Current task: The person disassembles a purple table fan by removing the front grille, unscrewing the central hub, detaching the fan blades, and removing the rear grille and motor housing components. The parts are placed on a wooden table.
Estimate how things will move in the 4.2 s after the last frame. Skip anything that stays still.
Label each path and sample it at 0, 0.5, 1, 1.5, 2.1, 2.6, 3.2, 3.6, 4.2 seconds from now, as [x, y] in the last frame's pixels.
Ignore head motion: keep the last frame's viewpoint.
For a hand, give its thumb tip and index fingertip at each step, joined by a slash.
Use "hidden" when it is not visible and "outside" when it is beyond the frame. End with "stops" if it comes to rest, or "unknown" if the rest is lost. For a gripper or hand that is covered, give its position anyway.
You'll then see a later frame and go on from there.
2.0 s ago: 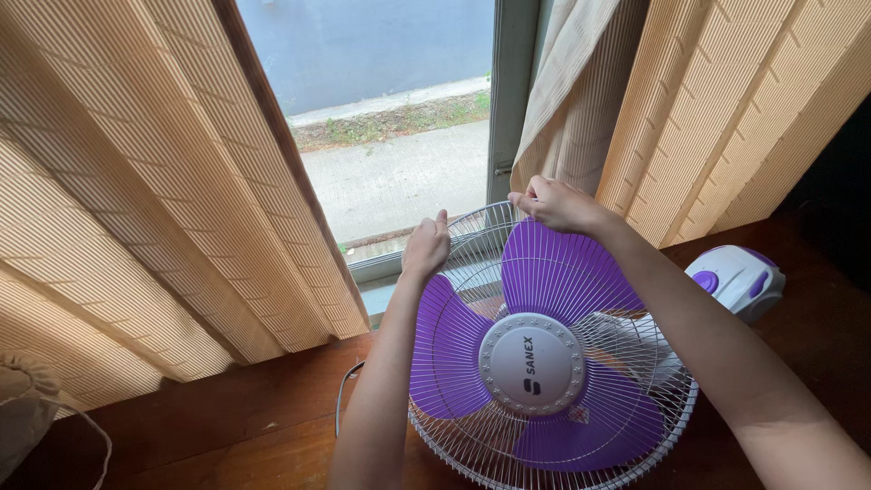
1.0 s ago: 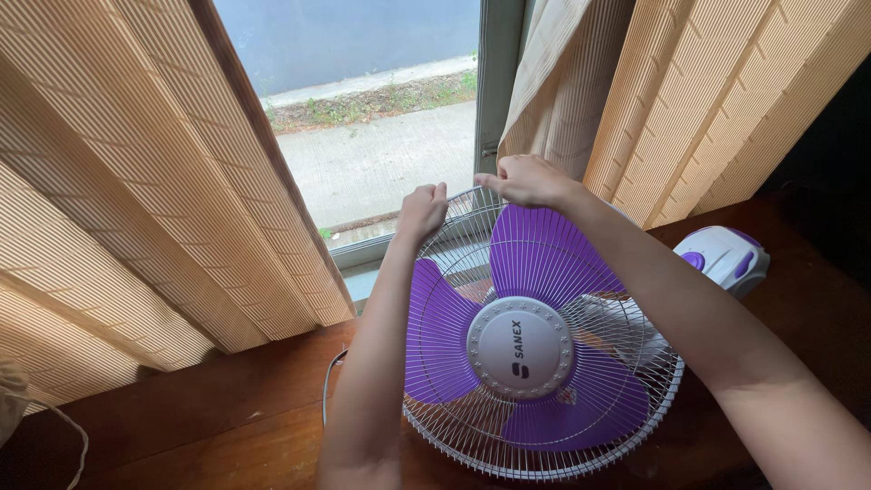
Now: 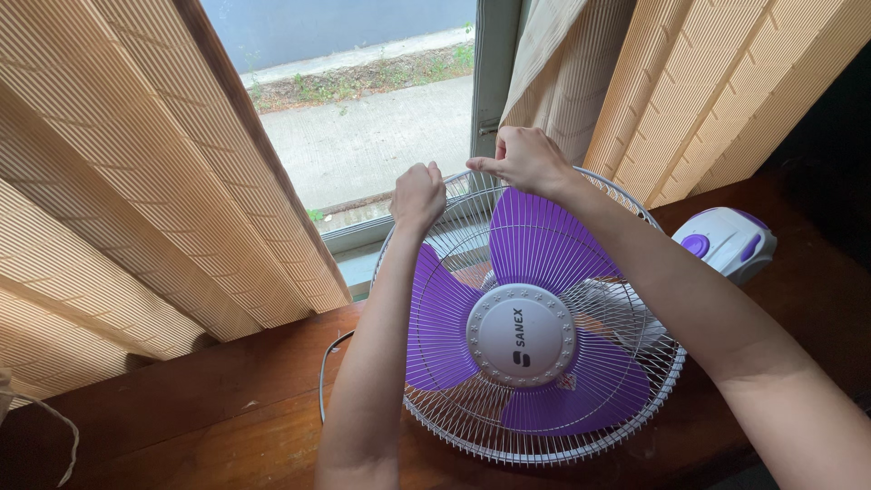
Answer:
white plastic retaining ring: [529, 314] [529, 314] [524, 312] [526, 305] [526, 306] [527, 303] [527, 291] stops
front wire grille with SANEX badge: [520, 336] [522, 337] [517, 335] [521, 328] [524, 330] [524, 335] [515, 318] [517, 320] [505, 321]
left hand: [431, 163]/[430, 183] [459, 164]/[451, 180] [568, 151]/[544, 160] [576, 158]/[547, 171] [571, 146]/[553, 158] [662, 180]/[640, 182] [682, 224]/[666, 228] [697, 218]/[677, 224] [734, 282]/[714, 286]
right hand: [467, 167]/[505, 167] [489, 159]/[516, 169] [613, 171]/[625, 204] [602, 177]/[622, 199] [606, 179]/[628, 196] [692, 209]/[676, 244] [698, 239]/[682, 262] [704, 247]/[687, 255] [705, 331]/[695, 328]

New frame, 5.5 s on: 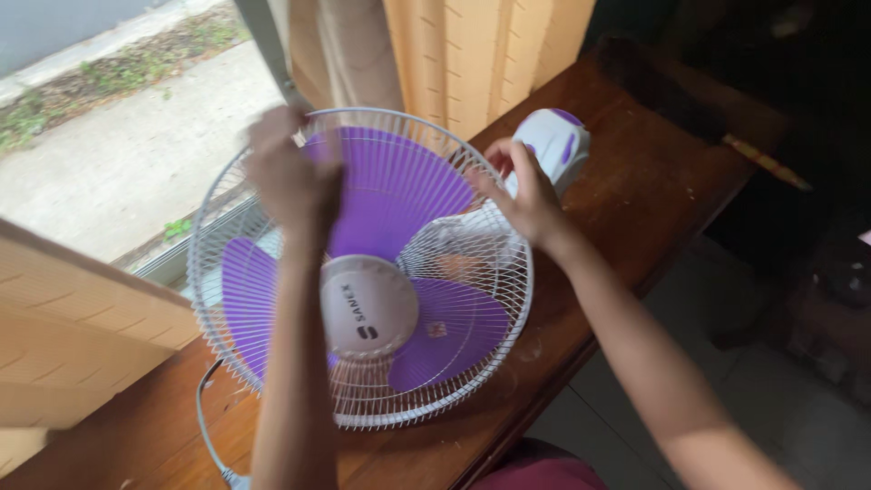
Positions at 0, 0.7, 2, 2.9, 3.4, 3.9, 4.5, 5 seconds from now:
white plastic retaining ring: [362, 267] [371, 264] [377, 269] [359, 301] [181, 458] outside outside outside
front wire grille with SANEX badge: [362, 306] [354, 308] [342, 326] stops
left hand: [327, 127]/[309, 120] [171, 222]/[192, 238] [165, 235]/[186, 247] [124, 297]/[155, 304] outside unknown
right hand: [470, 179]/[489, 162] [398, 126]/[437, 148] [180, 195]/[192, 163] [204, 220]/[206, 206] outside outside outside outside

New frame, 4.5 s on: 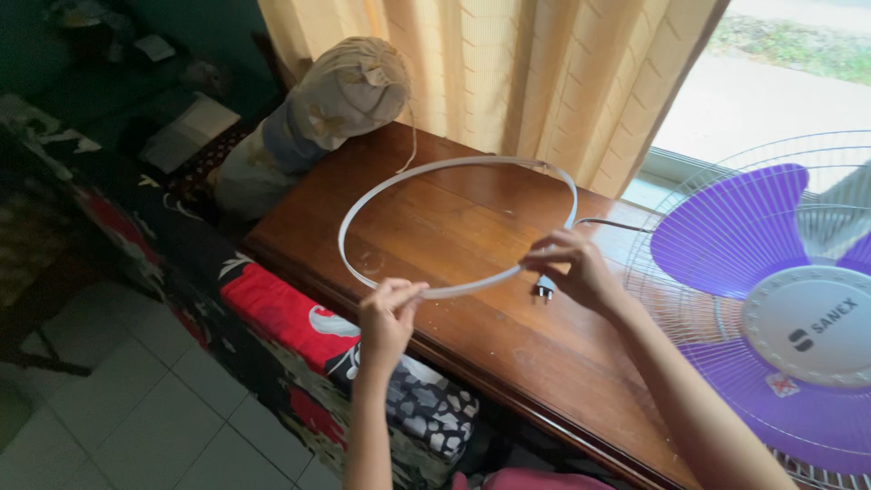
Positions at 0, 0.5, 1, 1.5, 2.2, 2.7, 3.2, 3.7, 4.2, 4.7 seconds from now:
white plastic retaining ring: [457, 226] [445, 239] stops
front wire grille with SANEX badge: [819, 323] [819, 323] [819, 323] [807, 349] [811, 346] [808, 352] [732, 334] [521, 274] [443, 246] [441, 236]
left hand: [421, 296]/[423, 281] [430, 323]/[430, 317] [489, 303]/[484, 294] [680, 266]/[656, 245] [698, 255]/[662, 246] [687, 258]/[656, 246] [588, 243]/[573, 204] [314, 210]/[360, 197] [307, 260]/[305, 224] [338, 260]/[323, 225]
right hand: [531, 269]/[523, 260] [516, 295]/[511, 289] [554, 293]/[549, 267] outside outside outside outside [699, 321]/[769, 282] [564, 250]/[576, 232] [555, 230]/[548, 218]

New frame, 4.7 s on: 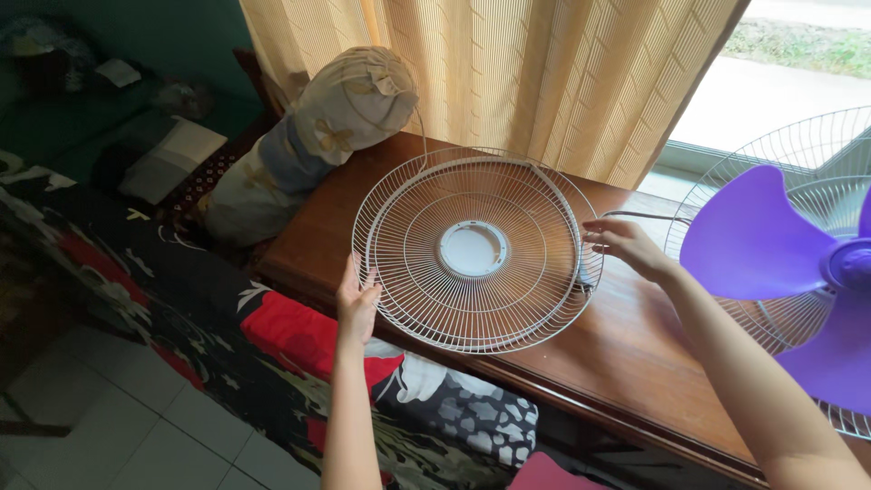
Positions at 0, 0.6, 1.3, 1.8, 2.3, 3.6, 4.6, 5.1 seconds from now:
purple three-blade fan propeller: [847, 267] [847, 267] [847, 267] outside outside outside outside outside
purple hub cap nut: [859, 265] [859, 265] [859, 265] [859, 265] [859, 265] outside outside outside
left hand: [379, 287]/[358, 251] [384, 280]/[364, 253] [521, 227]/[510, 203] [833, 295]/[842, 253] outside/[868, 270] [863, 300]/outside [845, 331]/[837, 323] outside
right hand: [598, 239]/[586, 226] [586, 243]/[579, 216] [705, 279]/[712, 257] outside outside outside outside outside

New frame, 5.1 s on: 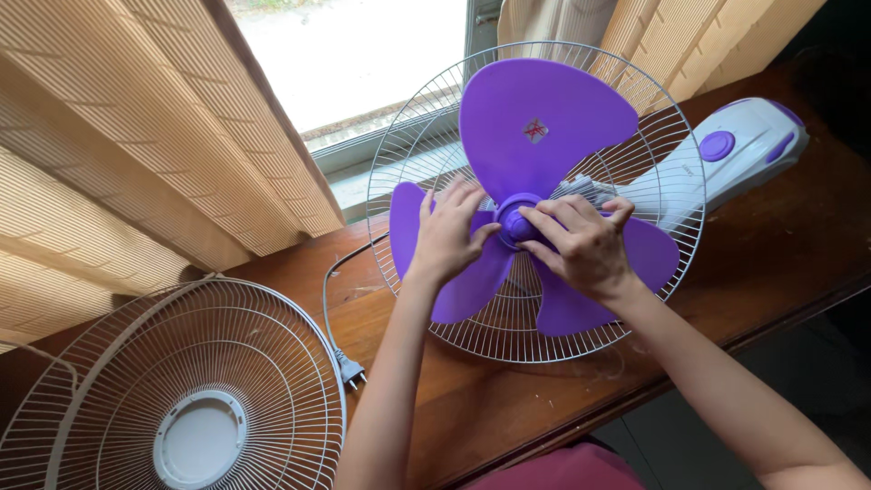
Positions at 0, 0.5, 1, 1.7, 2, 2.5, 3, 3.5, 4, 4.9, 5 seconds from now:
left hand: [497, 225]/[485, 186] [494, 230]/[495, 208] [497, 234]/[492, 213] [500, 245]/[499, 233] [500, 244]/[500, 234] [491, 235]/[495, 235] [480, 251]/[415, 249] [514, 255]/[514, 187] [510, 247]/[497, 196] [504, 251]/[493, 204] [505, 251]/[493, 205]
right hand: [527, 246]/[526, 213] [528, 241]/[528, 217] [512, 239]/[542, 230] [533, 246]/[525, 207] [527, 243]/[531, 210] [541, 245]/[519, 212] [522, 248]/[528, 207] [531, 236]/[517, 208] [535, 251]/[538, 208] [531, 248]/[528, 208] [532, 246]/[517, 213]

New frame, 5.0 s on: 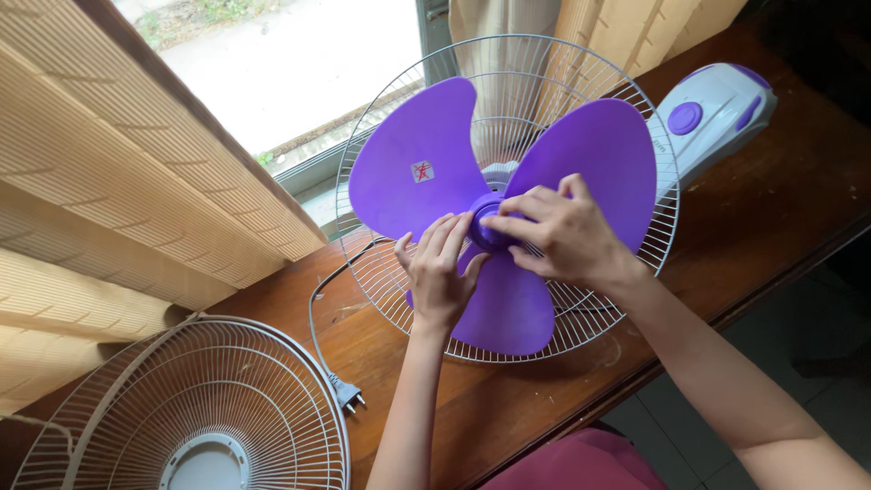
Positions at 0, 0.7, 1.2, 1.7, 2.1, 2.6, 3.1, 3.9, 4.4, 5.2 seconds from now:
right hand: [512, 250]/[491, 220] [505, 248]/[493, 218] [488, 251]/[515, 224] [506, 247]/[498, 217] [503, 252]/[505, 214] [487, 251]/[509, 214] [493, 249]/[505, 220] [490, 248]/[505, 219] [498, 249]/[493, 215] [488, 248]/[505, 216]

